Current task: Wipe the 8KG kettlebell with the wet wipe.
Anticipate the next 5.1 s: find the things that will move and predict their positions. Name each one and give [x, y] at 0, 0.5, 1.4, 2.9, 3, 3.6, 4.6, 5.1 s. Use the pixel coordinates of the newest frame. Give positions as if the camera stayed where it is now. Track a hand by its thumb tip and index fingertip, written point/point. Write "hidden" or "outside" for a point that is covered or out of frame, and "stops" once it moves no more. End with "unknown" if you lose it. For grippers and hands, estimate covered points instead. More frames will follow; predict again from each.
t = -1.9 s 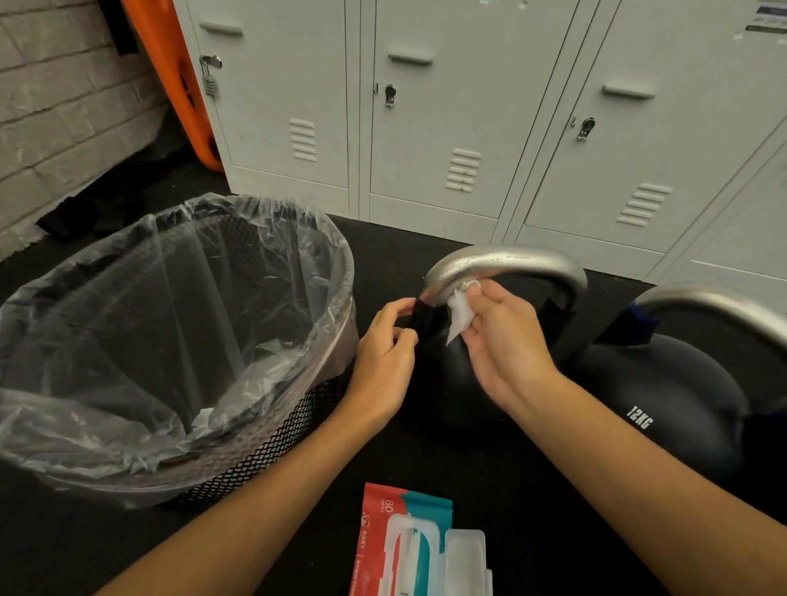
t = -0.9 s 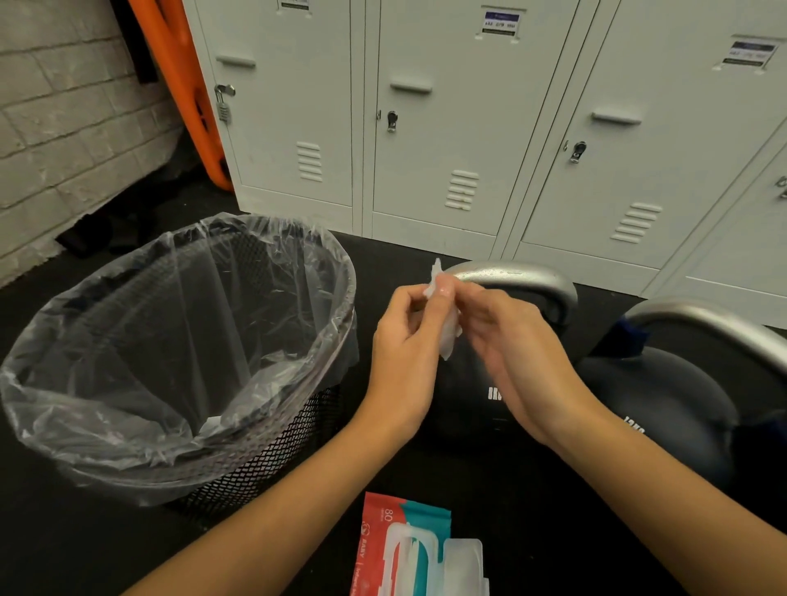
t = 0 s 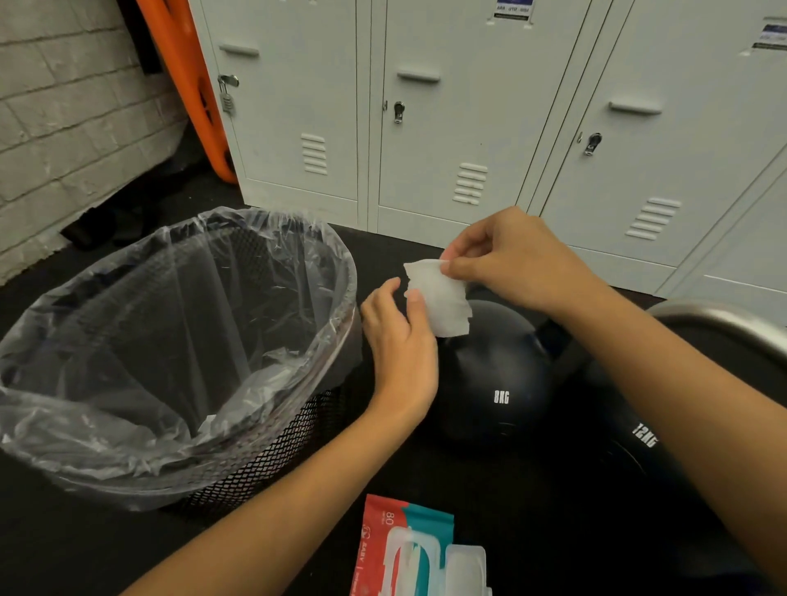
white wet wipe: [439, 297] [432, 287] [458, 280] [455, 294] [452, 300] [426, 309] [449, 287] [479, 281]
left hand: [412, 287]/[398, 272] [416, 290]/[443, 305] [457, 298]/[442, 254] [433, 274]/[457, 301] [431, 279]/[453, 303] [418, 294]/[455, 304] [449, 305]/[438, 261] [462, 305]/[464, 253]
right hand: [440, 263]/[439, 270] [558, 219]/[537, 241] [553, 252]/[560, 279] [553, 253]/[549, 285] [552, 252]/[548, 285] [555, 252]/[551, 286] [556, 252]/[555, 285] [555, 252]/[546, 283]

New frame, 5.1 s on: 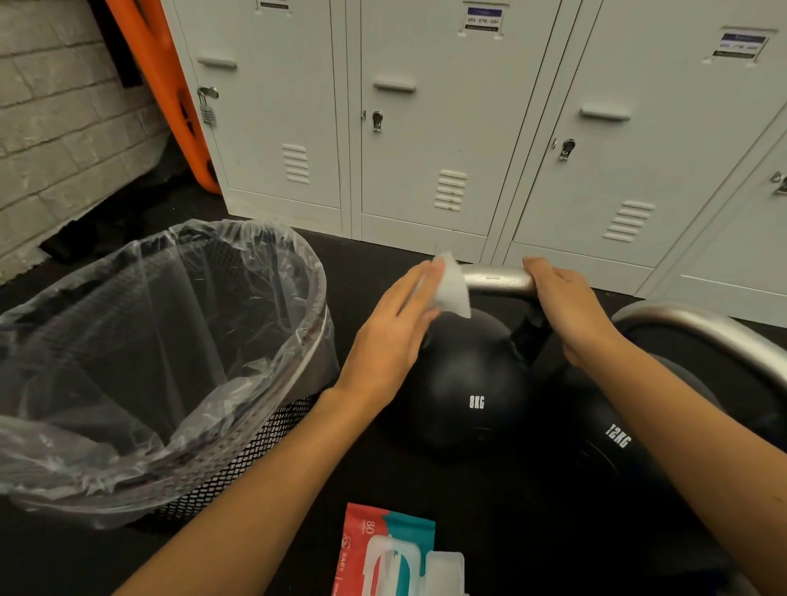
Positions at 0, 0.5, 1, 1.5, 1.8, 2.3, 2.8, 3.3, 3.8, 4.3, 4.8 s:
white wet wipe: [450, 288] [493, 273] [496, 287] [438, 305] [405, 316] [401, 321] [398, 326] [394, 331] [460, 305] [456, 281] [438, 287]
left hand: [434, 312]/[434, 260] [499, 283]/[484, 239] [449, 339]/[394, 282] [425, 338]/[395, 299] [425, 337]/[401, 319] [407, 372]/[372, 339] [433, 388]/[369, 338] [432, 388]/[377, 341] [432, 378]/[394, 332] stops
right hand: [525, 257]/[517, 288] [555, 213]/[549, 201] [498, 271]/[474, 257] [413, 268]/[422, 296] [401, 310]/[387, 306] [380, 336]/[382, 328] [375, 315]/[401, 308] [382, 334]/[383, 326] [411, 264]/[437, 289] [459, 271]/[427, 260] [463, 302]/[437, 285]

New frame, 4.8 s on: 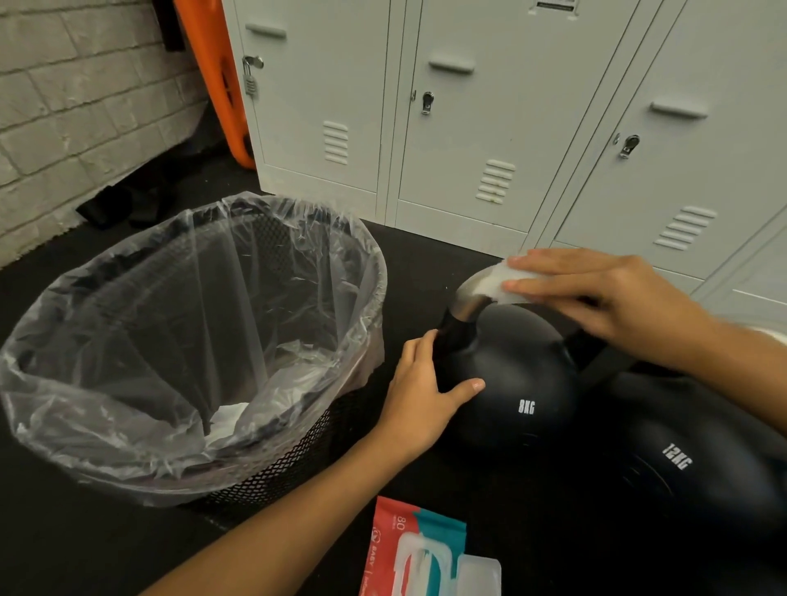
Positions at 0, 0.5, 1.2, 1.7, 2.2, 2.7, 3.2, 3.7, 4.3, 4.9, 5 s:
white wet wipe: [504, 283] [509, 280] [553, 283] [612, 300] [595, 346] [590, 345] [547, 282] [569, 285] [501, 262] [517, 293] [508, 286]
left hand: [481, 379]/[444, 326] [482, 378]/[440, 323] [481, 380]/[439, 324] [536, 408]/[508, 324] [535, 416]/[534, 355] [533, 409]/[535, 349] [471, 370]/[492, 364] [484, 341]/[513, 328] [608, 275]/[584, 253] [510, 311]/[510, 261] [536, 294]/[540, 248]
right hand: [533, 301]/[502, 281] [510, 261]/[488, 263] [559, 272]/[533, 256] [613, 272]/[582, 282] [603, 326]/[584, 317] [599, 326]/[580, 322] [555, 271]/[537, 252] [572, 282]/[557, 251] [634, 264]/[617, 245] [609, 265]/[580, 277] [603, 265]/[577, 275]

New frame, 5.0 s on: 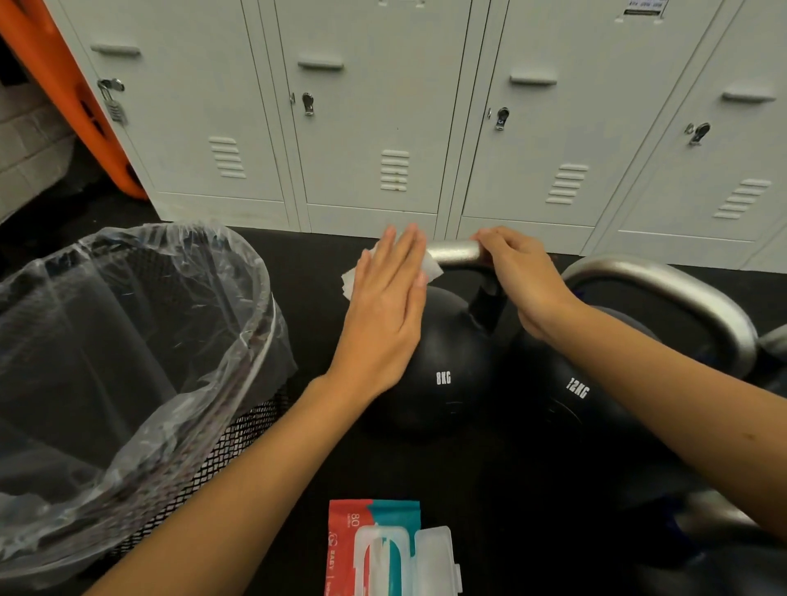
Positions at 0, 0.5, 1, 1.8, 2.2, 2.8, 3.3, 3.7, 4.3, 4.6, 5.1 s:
white wet wipe: [393, 270] [395, 282] [379, 307] [388, 315] [397, 271] [454, 161] [441, 229] [416, 262] [367, 273] [416, 255] [481, 286]
left hand: [419, 273]/[416, 228] [389, 307]/[361, 237] [354, 321]/[351, 271] [359, 346]/[354, 296] [379, 288]/[386, 265] [441, 155]/[458, 158] [429, 224]/[417, 202] [425, 254]/[407, 238] [377, 319]/[350, 287] [375, 316]/[358, 292] [371, 316]/[358, 295]
right hand: [479, 233]/[462, 247] [404, 294]/[389, 274] [383, 309]/[371, 273] [388, 313]/[370, 306] [402, 284]/[373, 268] [473, 162]/[471, 124] [453, 219]/[461, 199] [415, 246]/[393, 239] [341, 264]/[372, 274] [411, 250]/[399, 247] [487, 263]/[468, 291]

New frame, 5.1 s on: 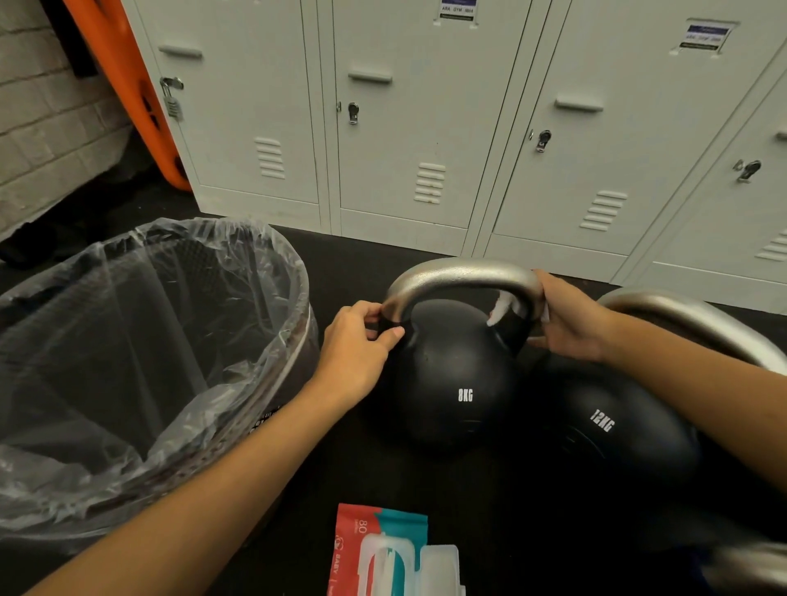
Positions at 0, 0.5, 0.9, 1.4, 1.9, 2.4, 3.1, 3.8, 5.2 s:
white wet wipe: [510, 307] [427, 278] [455, 277] [421, 279] [495, 296] [376, 299] [426, 281] [420, 273] [476, 255]
left hand: [399, 326]/[387, 304] [401, 325]/[388, 304] [400, 326]/[390, 304] [402, 326]/[392, 304] [401, 326]/[391, 304] [402, 328]/[386, 307] [411, 382]/[375, 353] [431, 398]/[373, 351] [429, 399]/[374, 351]
right hand: [519, 284]/[497, 310] [435, 296]/[414, 254] [483, 293]/[441, 251] [429, 295]/[410, 259] [501, 249]/[497, 282] [376, 299]/[389, 286] [435, 289]/[417, 257] [416, 255]/[427, 278] [484, 252]/[476, 286]

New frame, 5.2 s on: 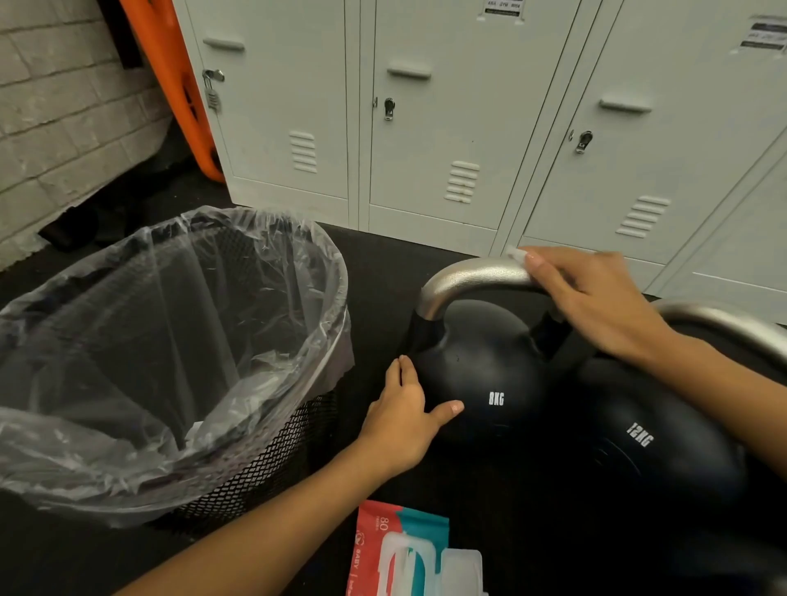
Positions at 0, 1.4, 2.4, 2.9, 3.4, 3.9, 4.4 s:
white wet wipe: [518, 256] [410, 294] [401, 305] [403, 326] [407, 334] [531, 268] [579, 309]
right hand: [527, 253]/[516, 288] [451, 327]/[408, 296] [415, 316]/[407, 303] [424, 351]/[394, 332] [444, 367]/[422, 355] [575, 319]/[524, 254] [584, 288]/[552, 285]

